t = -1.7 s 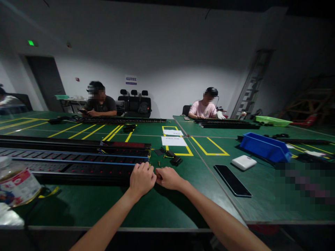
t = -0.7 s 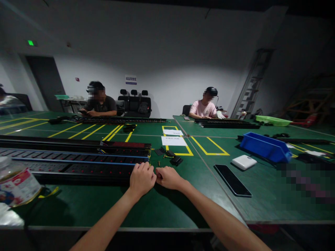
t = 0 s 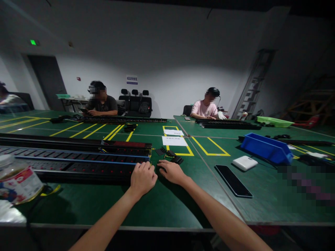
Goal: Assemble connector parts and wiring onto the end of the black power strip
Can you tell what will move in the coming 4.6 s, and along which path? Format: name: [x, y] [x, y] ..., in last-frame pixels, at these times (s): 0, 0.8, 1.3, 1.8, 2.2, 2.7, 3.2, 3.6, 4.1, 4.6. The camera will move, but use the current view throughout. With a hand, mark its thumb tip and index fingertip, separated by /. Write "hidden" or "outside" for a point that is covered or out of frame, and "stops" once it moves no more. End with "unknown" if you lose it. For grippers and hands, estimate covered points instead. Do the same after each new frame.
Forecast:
left hand: [152, 172]/[152, 172] [152, 171]/[152, 172] [153, 172]/[152, 173] [152, 171]/[152, 172] [153, 171]/[152, 172] [155, 172]/[153, 171] [153, 168]/[152, 170] [145, 163]/[144, 166] [150, 167]/[148, 170] [150, 167]/[147, 170]
right hand: [161, 170]/[157, 165] [160, 170]/[157, 169] [162, 170]/[161, 170] [161, 170]/[160, 171] [155, 168]/[156, 167] [156, 169]/[156, 168] [157, 167]/[155, 167] [159, 160]/[157, 164] [159, 163]/[156, 166] [157, 168]/[153, 171]

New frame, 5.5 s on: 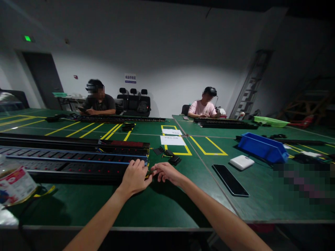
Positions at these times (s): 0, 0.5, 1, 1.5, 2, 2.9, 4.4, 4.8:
small black plastic connector: [174, 160] [174, 160] [174, 160] [174, 160] [174, 160] [172, 158] [165, 163] [162, 167]
right hand: [155, 166]/[151, 170] [154, 164]/[152, 171] [161, 160]/[159, 163] [161, 159]/[160, 162] unknown

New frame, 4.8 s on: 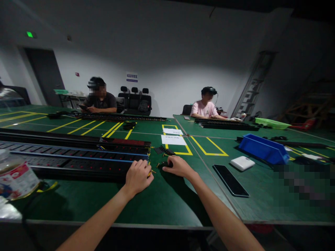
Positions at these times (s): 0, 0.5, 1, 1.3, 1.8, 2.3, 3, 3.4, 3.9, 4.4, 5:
small black plastic connector: [164, 166] [163, 169] [161, 167] [161, 168] [162, 170] [157, 172] [158, 170] [153, 173] stops
right hand: [164, 169]/[170, 166] [163, 178]/[166, 168] [163, 165]/[165, 165] [165, 166]/[167, 166] [165, 176]/[164, 168] [156, 177]/[156, 172] [156, 175]/[157, 169] [227, 178]/[236, 177] [231, 184]/[237, 182] [232, 179]/[240, 181] [242, 169]/[244, 178]

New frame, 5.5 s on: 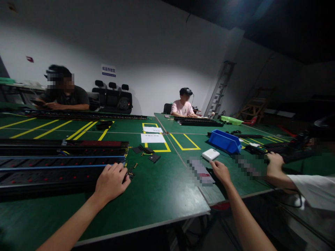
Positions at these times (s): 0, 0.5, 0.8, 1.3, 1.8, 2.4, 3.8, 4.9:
right hand: [210, 160]/[212, 168] [211, 161]/[212, 166] [197, 167]/[206, 161] [195, 167]/[203, 161] [187, 160]/[194, 155] [139, 162]/[138, 159] [135, 169]/[136, 170] [138, 171]/[136, 170]

